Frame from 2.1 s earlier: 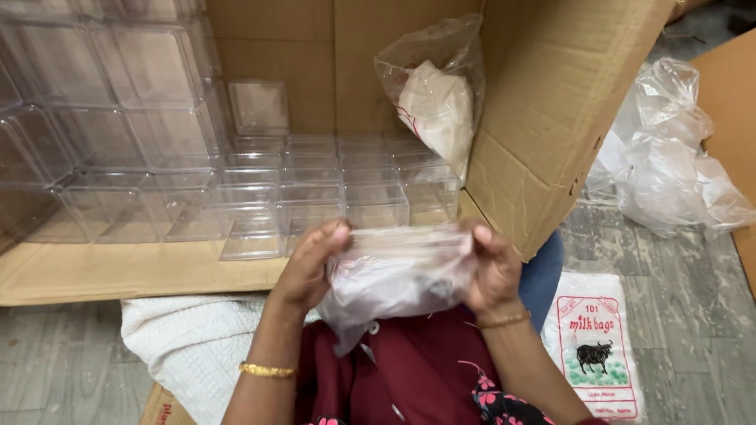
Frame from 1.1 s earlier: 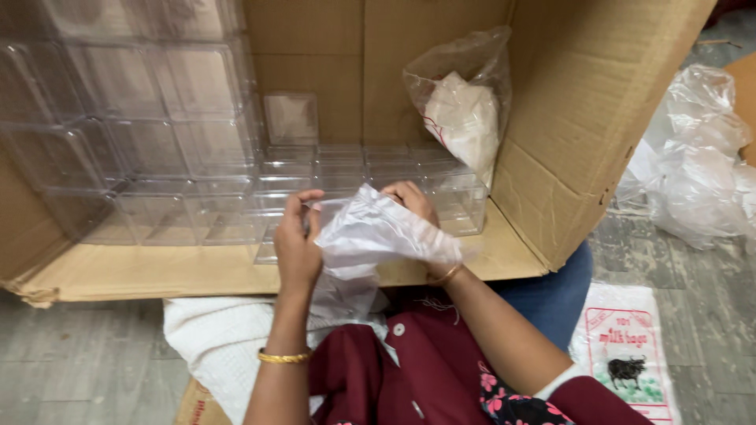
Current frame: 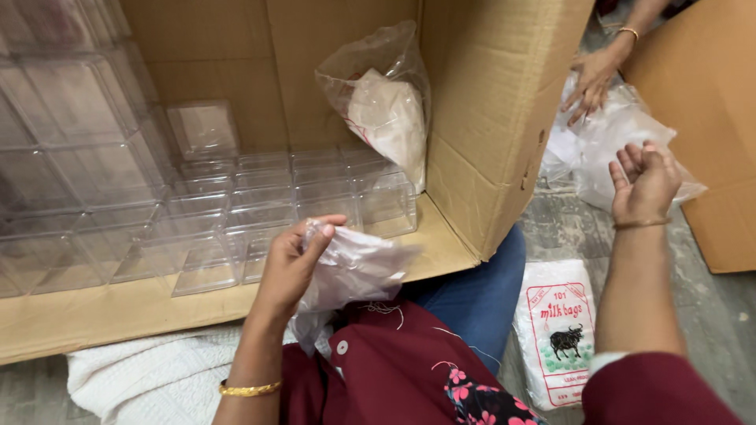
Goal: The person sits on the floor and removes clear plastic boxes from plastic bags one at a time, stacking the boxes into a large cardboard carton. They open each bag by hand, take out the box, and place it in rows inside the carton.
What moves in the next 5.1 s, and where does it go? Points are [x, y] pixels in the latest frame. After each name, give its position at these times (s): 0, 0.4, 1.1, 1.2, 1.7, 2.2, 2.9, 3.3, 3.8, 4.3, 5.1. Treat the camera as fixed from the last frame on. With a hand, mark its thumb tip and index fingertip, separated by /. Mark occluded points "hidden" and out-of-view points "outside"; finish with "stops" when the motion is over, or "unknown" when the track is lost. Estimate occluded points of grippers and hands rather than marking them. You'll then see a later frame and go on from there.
bunch of thin clear plastic bags: [348, 272] [324, 275] [254, 337] [270, 321] [283, 325] [309, 325] [346, 325] [349, 330] [346, 322] [315, 305] [306, 295]
thin clear plastic bag: hidden hidden [271, 277] [269, 267] [299, 265] [324, 286] [572, 178] [544, 209] stops
thin clear plastic bag: hidden hidden hidden hidden hidden hidden hidden hidden hidden [352, 285] [336, 216]
clear plastic box: [267, 248] [267, 248] hidden hidden hidden [323, 300] [566, 179] [544, 212] stops
clear plastic box: [385, 207] [385, 207] [385, 207] [385, 207] [385, 207] [385, 207] [385, 207] [385, 207] [385, 207] [385, 207] [340, 215]
left hand: [331, 229]/[343, 220] [304, 232]/[322, 224] [217, 245]/[217, 257] [218, 243]/[212, 245] [248, 233]/[259, 226] [290, 201]/[297, 196] [334, 238]/[339, 215] [307, 218]/[336, 211] [316, 243]/[322, 219] [312, 224]/[310, 238] [286, 208]/[292, 198]
right hand: [649, 146]/[647, 137] [344, 242]/[339, 222] [332, 220]/[325, 229] [289, 218]/[280, 215] [338, 212]/[330, 203] [342, 211]/[329, 230] [600, 173]/[590, 168] [443, 186]/[423, 159] [345, 249]/[346, 244] [427, 214]/[420, 227] [358, 204]/[356, 193]

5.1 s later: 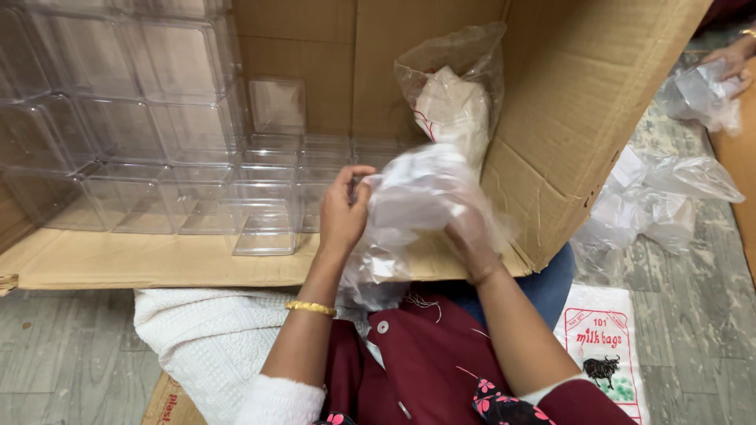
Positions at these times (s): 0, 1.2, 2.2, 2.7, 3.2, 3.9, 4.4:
bunch of thin clear plastic bags: [373, 269] [398, 253] [370, 247] [378, 278] [380, 295] [359, 272] [392, 265]
thin clear plastic bag: [428, 195] [683, 180] [683, 180] [683, 180] [683, 180] [683, 180] hidden
thin clear plastic bag: hidden hidden hidden [395, 225] [395, 241] [401, 277] [677, 194]
clear plastic box: [419, 198] [675, 184] [675, 184] [675, 184] [675, 184] [675, 184] hidden
clear plastic box: hidden [384, 191] [384, 191] hidden hidden [400, 284] [680, 198]
left hand: [367, 184]/[373, 176] [384, 185]/[404, 188] [351, 177]/[355, 196] [364, 190]/[355, 194] [356, 189]/[364, 182] [391, 179]/[390, 175] [400, 204]/[409, 197]
right hand: [436, 191]/[434, 181] [568, 197]/[556, 185] [453, 160]/[433, 163] [442, 175]/[437, 178] [433, 192]/[428, 185] [412, 222]/[390, 217] [730, 215]/[709, 196]

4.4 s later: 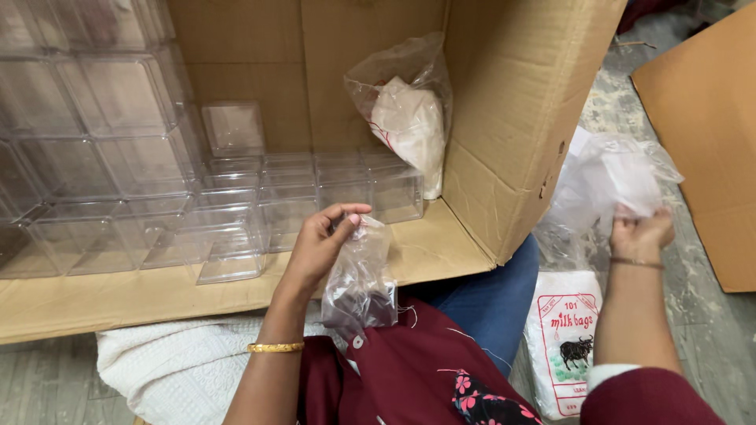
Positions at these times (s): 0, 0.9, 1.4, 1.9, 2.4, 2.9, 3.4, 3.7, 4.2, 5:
bunch of thin clear plastic bags: [360, 277] [334, 286] [258, 277] [320, 235] [486, 212] [587, 168] hidden hidden hidden hidden
thin clear plastic bag: [620, 179] [565, 194] [565, 194] [565, 194] hidden hidden hidden hidden hidden hidden
clear plastic box: [624, 183] [586, 208] hidden hidden hidden hidden hidden hidden hidden hidden
clear plastic box: hidden [331, 207] [331, 207] [293, 216] [487, 211] hidden hidden hidden hidden hidden
clear plastic box: [233, 129] [233, 129] [233, 129] [233, 129] [233, 129] [233, 129] [226, 111] [230, 105] [336, 194] [343, 198]
left hand: [359, 218]/[368, 210] [261, 241]/[277, 248] [182, 238]/[181, 241] [255, 203]/[261, 197] [292, 203]/[284, 188] [259, 212]/[226, 188] [252, 201]/[233, 179] [242, 198]/[224, 176] [247, 204]/[227, 176] [253, 204]/[234, 176]
right hand: [668, 195]/[649, 179] [377, 227]/[369, 249] [269, 228]/[245, 211] [330, 187]/[329, 186] [560, 190]/[509, 171] [632, 114]/[633, 104] [227, 109]/[206, 86] [244, 111]/[242, 67] [350, 198]/[340, 168] [375, 106]/[395, 107]

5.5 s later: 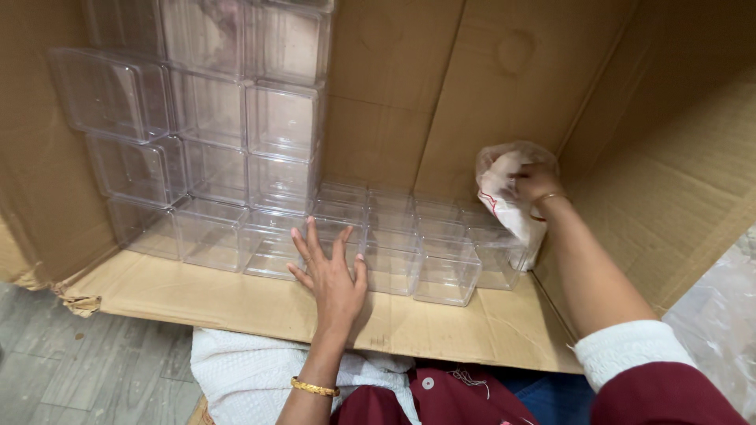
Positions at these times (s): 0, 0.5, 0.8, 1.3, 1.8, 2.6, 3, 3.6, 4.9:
bunch of whitish plastic bags: [510, 177] [524, 157] [394, 323] [376, 399] [368, 391] [372, 365] [377, 371] [392, 364] [343, 366]
left hand: [360, 260]/[350, 229] [366, 265]/[378, 251] [367, 271]/[400, 285] [394, 322]/[410, 294] [383, 309]/[404, 297] [395, 294]/[394, 287] [406, 299]/[403, 287] [414, 288]/[400, 292] [424, 271]/[424, 264]
right hand: [507, 180]/[507, 173] [539, 176]/[526, 169] [369, 422]/[359, 411] [384, 354]/[371, 338] [402, 323]/[387, 299] [421, 305]/[421, 311] [415, 307]/[414, 314] [449, 302]/[438, 298] [500, 274]/[496, 262]

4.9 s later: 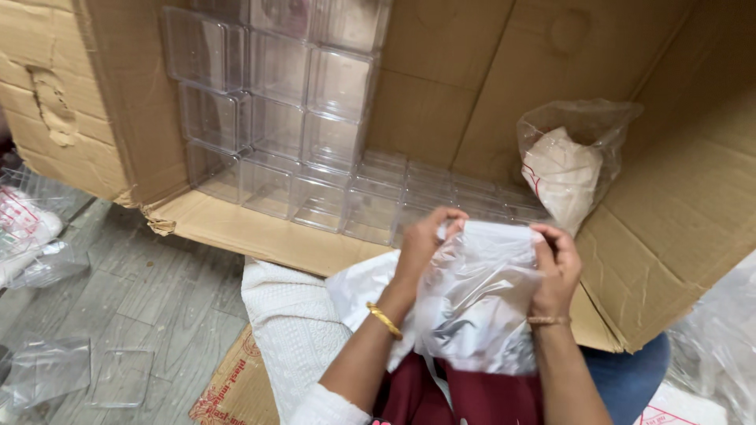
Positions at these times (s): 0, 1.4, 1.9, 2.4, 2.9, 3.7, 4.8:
bunch of whitish plastic bags: [378, 301] [421, 301] [424, 310] [427, 331] [381, 285] [360, 306] [415, 303]
thin clear plastic bag: [482, 295] outside outside outside outside outside hidden
thin clear plastic bag: hidden hidden hidden [456, 282] [425, 238] [409, 262] outside
clear plastic box: hidden [429, 222] [429, 222] [429, 222] [415, 226] [394, 232] outside
left hand: [461, 224]/[462, 219] [438, 235]/[448, 235] [439, 238]/[440, 243] [436, 249]/[443, 258] [400, 210]/[395, 198] [363, 202]/[362, 203] [424, 227]/[436, 230]
right hand: [536, 238]/[532, 227] outside [471, 257]/[460, 253] [478, 241]/[463, 241] [459, 215]/[455, 198] [422, 213]/[414, 208] outside/[750, 314]

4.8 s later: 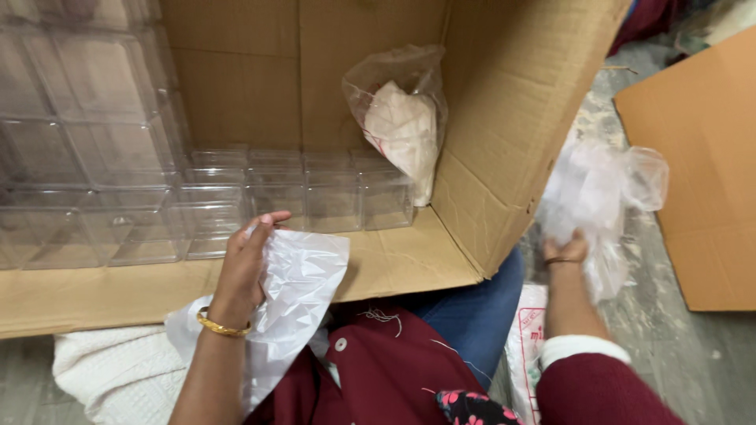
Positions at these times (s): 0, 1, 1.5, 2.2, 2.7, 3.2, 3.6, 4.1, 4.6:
bunch of whitish plastic bags: [283, 301] [285, 307] [263, 312] [239, 311] [277, 298] [307, 290] [313, 288] [311, 295] [336, 302]
thin clear plastic bag: hidden hidden [266, 274] [243, 258] [296, 252] [577, 209] [604, 191] stops
clear plastic box: hidden [325, 204] [325, 204] [315, 211] [308, 215] [581, 207] [598, 194] stops
left hand: [269, 219]/[287, 217] [291, 225]/[284, 225] [234, 232]/[245, 243] [214, 219]/[215, 203] [286, 193]/[290, 192] [305, 203]/[316, 202] [314, 209]/[321, 197] [321, 223]/[327, 210] [332, 206]/[334, 218]
right hand: [584, 214]/[569, 207] [316, 233]/[313, 223] [314, 216]/[321, 238] [292, 202]/[280, 186] [346, 189]/[336, 196] [633, 199]/[599, 184] [654, 183]/[629, 171] [345, 227]/[342, 220] [405, 210]/[389, 216]

